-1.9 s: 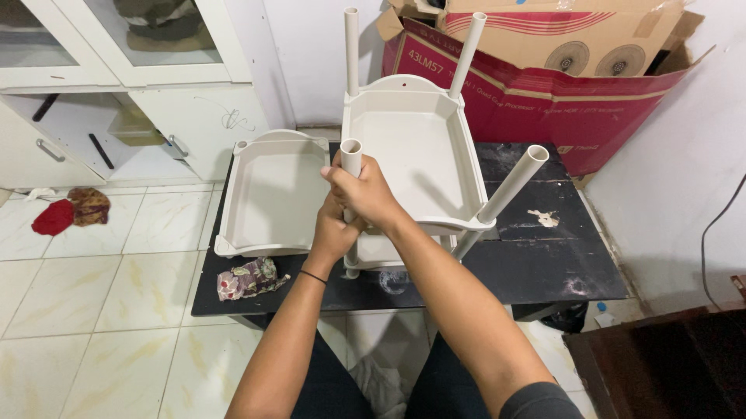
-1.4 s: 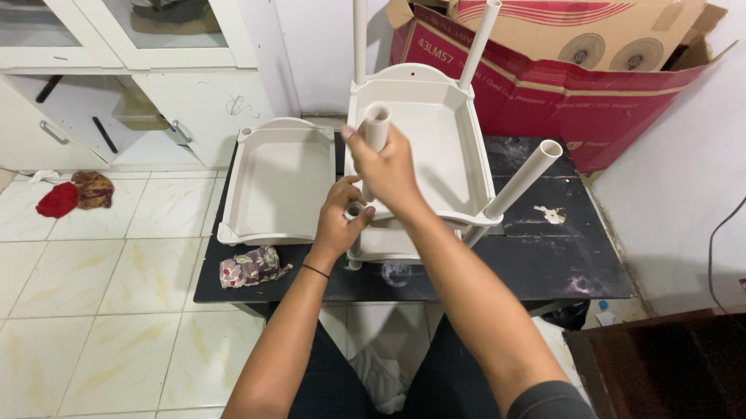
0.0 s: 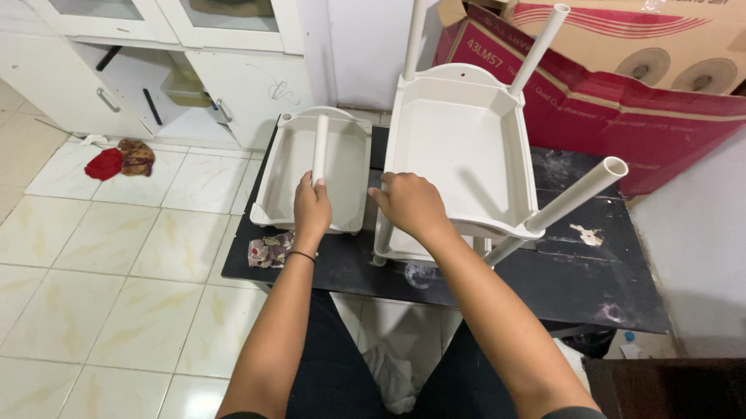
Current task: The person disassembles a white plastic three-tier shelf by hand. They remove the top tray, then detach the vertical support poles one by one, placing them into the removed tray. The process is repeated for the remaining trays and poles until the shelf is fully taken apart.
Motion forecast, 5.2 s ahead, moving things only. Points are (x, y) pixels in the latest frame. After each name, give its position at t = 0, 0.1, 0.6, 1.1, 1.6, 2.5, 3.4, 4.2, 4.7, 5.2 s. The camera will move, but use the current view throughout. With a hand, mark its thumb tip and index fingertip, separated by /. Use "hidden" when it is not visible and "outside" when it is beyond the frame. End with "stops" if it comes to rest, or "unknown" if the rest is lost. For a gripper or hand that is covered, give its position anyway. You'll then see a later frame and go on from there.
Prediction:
white plastic pole: (319, 157) (318, 172) (317, 193) (329, 176) (342, 195) stops
white plastic pole: (575, 196) (575, 196) (575, 196) (575, 196) (575, 196) (563, 198) (573, 194) (577, 163) (461, 133) (370, 119)
white plastic tiered shelf: (457, 154) (459, 154) (451, 150) (457, 150) (475, 148) (464, 156) (466, 152) (475, 150) (475, 150) (457, 148)
left hand: (321, 180)/(312, 170) (318, 187)/(308, 179) (317, 202)/(311, 197) (344, 182)/(336, 181) (493, 197)/(491, 184) (526, 235)/(506, 235) (524, 235)/(508, 235) (548, 204)/(542, 197) (447, 164)/(439, 159) (365, 148)/(366, 149)
right hand: (372, 192)/(387, 188) (372, 192)/(386, 187) (369, 189)/(383, 183) (381, 180)/(392, 177) (557, 215)/(559, 215) (552, 189)/(555, 189) (568, 189)/(564, 189) (580, 158)/(577, 139) (466, 133)/(453, 151) (380, 153)/(385, 157)

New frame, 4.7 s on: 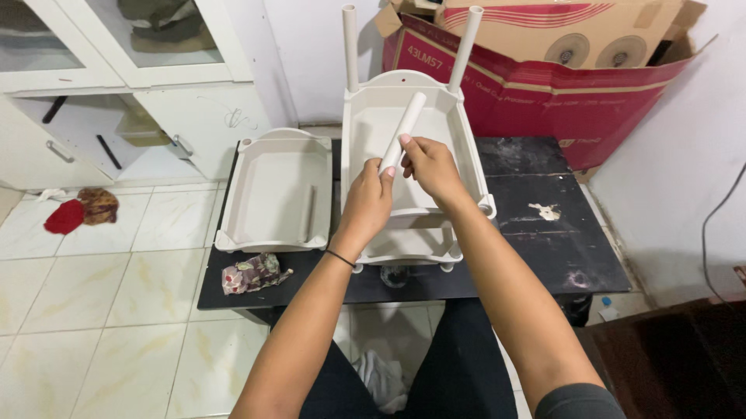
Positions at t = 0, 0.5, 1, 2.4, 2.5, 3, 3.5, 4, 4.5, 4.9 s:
white plastic pole: (400, 137) (315, 137) (279, 206) (290, 213) stops
white plastic pole: (464, 50) (464, 50) (464, 50) (464, 50) (464, 50) (464, 50) (492, 69) stops
white plastic tiered shelf: (413, 151) (397, 152) (395, 150) (421, 181) (424, 185) (429, 192) (426, 199) stops
left hand: (391, 168)/(385, 165) (315, 166)/(318, 167) (287, 219)/(277, 225) (363, 212)/(346, 195) (366, 206)/(346, 186) (448, 156)/(436, 127) (463, 154)/(464, 122) (461, 151)/(466, 122) (453, 149)/(464, 123) (451, 147)/(465, 124)
right hand: (403, 137)/(397, 155) (328, 168)/(336, 171) (355, 244)/(333, 202) (437, 264)/(429, 242) (433, 232)/(429, 218) (489, 123)/(490, 124) (478, 80)/(483, 73) (466, 69)/(477, 83) (470, 58)/(476, 83) (475, 59)/(480, 78)

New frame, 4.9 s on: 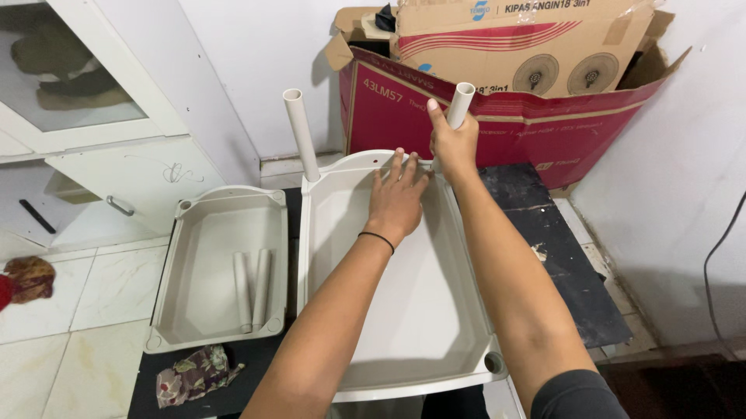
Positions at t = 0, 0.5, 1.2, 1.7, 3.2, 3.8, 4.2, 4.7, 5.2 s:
white plastic pole: (455, 121) (476, 121) (395, 194) (291, 206) hidden (217, 287) stops
white plastic pole: (302, 135) (302, 135) (302, 135) (302, 135) (302, 135) (293, 132) (293, 134) (271, 170) (265, 247)
white plastic tiered shelf: (394, 270) (391, 269) (386, 268) (386, 268) (377, 262) (376, 263) (379, 266) (425, 244) (397, 228)
left hand: (416, 201)/(430, 172) (419, 199)/(427, 168) (400, 184)/(397, 191) (298, 194)/(294, 191) (292, 188)/(275, 173) (309, 158)/(298, 143) (313, 168)/(304, 167) (305, 201)/(289, 196) (302, 271)/(283, 253)
right hand: (431, 101)/(441, 122) (461, 123)/(478, 103) (395, 202)/(397, 185) (348, 229)/(363, 213) (347, 247)/(350, 222) (345, 265)/(349, 227) (422, 418)/(382, 374) (549, 292)/(521, 286) (525, 208)/(505, 188)

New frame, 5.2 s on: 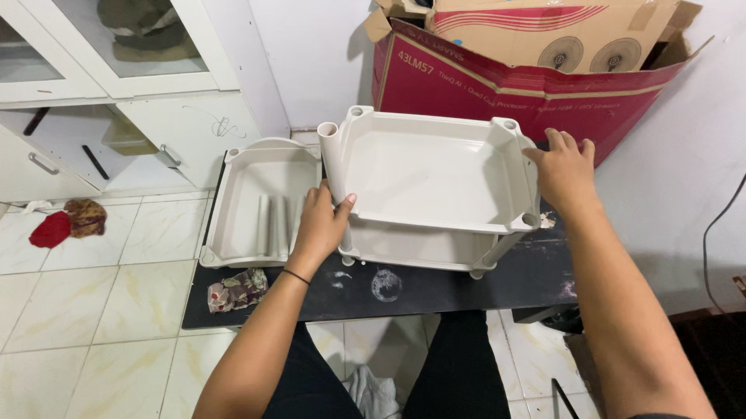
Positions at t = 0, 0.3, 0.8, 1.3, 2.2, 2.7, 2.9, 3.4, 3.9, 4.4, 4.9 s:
white plastic pole: (333, 164) (339, 180) (336, 184) (340, 176) (255, 189) (245, 212) (251, 220) (258, 221) (262, 228) stops
white plastic tiered shelf: (434, 172) (438, 180) (437, 181) (438, 179) (432, 180) (433, 180) (432, 179) (431, 176) (434, 179) (414, 184) (417, 177)
left hand: (354, 197)/(337, 184) (365, 217)/(344, 190) (366, 187)/(358, 200) (366, 167)/(361, 193) (267, 187)/(257, 181) (254, 220)/(242, 218) (256, 224)/(246, 223) (267, 226)/(256, 227) (350, 194)/(328, 180) (321, 192)/(321, 189) (333, 184)/(310, 165)
right hand: (544, 166)/(528, 149) (415, 211)/(419, 202) (411, 221)/(416, 232) (366, 229)/(368, 226) (361, 237)/(364, 226) (360, 236)/(359, 223) (360, 236)/(361, 223) (359, 236)/(361, 223) (370, 229)/(377, 221) (508, 209)/(526, 194) (496, 238)/(507, 212)

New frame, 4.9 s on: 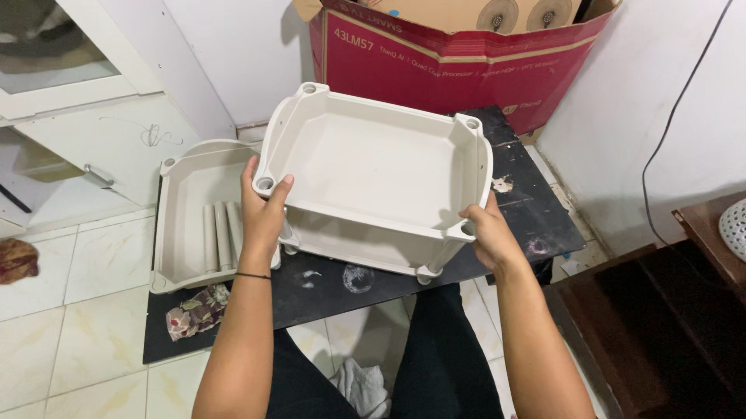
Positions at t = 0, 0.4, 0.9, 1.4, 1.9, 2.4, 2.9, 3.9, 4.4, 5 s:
white plastic tiered shelf: (375, 161) (397, 146) (371, 146) (350, 153) (342, 144) (329, 142) (350, 148) stops
left hand: (287, 179)/(259, 162) (375, 209)/(318, 187) (324, 206)/(305, 172) (277, 195)/(262, 182) (403, 228)/(399, 207) (386, 217)/(378, 194) (409, 229)/(406, 206) (407, 227)/(396, 222) stops
right hand: (464, 212)/(472, 184) (433, 212)/(463, 200) (467, 207)/(471, 198) (413, 230)/(414, 219) (389, 227)/(389, 226) (376, 222)/(380, 227) (398, 225)/(398, 227) (400, 222)/(396, 220) (402, 215)/(405, 224) (405, 218)/(406, 226)

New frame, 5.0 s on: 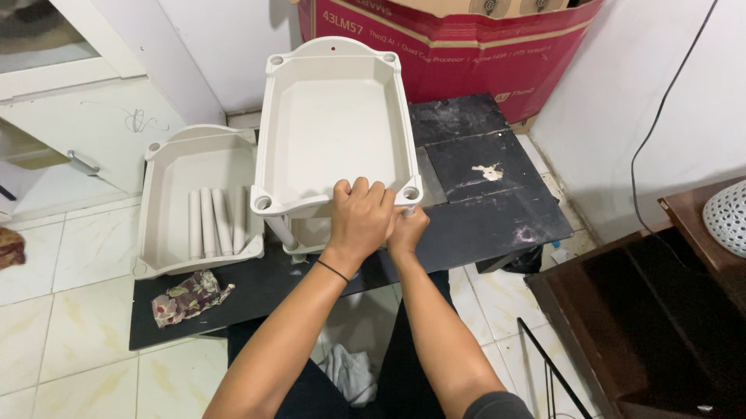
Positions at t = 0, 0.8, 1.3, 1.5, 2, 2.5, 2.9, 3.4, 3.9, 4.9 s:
left hand: (398, 209)/(384, 205) (403, 210)/(389, 206) (403, 211)/(390, 204) (404, 211)/(391, 205) (404, 209)/(391, 201) (340, 214)/(309, 189) (279, 216)/(277, 199) (293, 214)/(297, 199) (304, 211)/(305, 197) (327, 217)/(324, 214)
right hand: (394, 202)/(396, 211) (395, 203)/(399, 210) (397, 204)/(397, 210) (397, 204)/(399, 210) (401, 202)/(404, 208) (397, 210)/(411, 200) (319, 217)/(317, 194) (306, 211)/(325, 201) (320, 207)/(339, 197) (344, 218)/(341, 181)

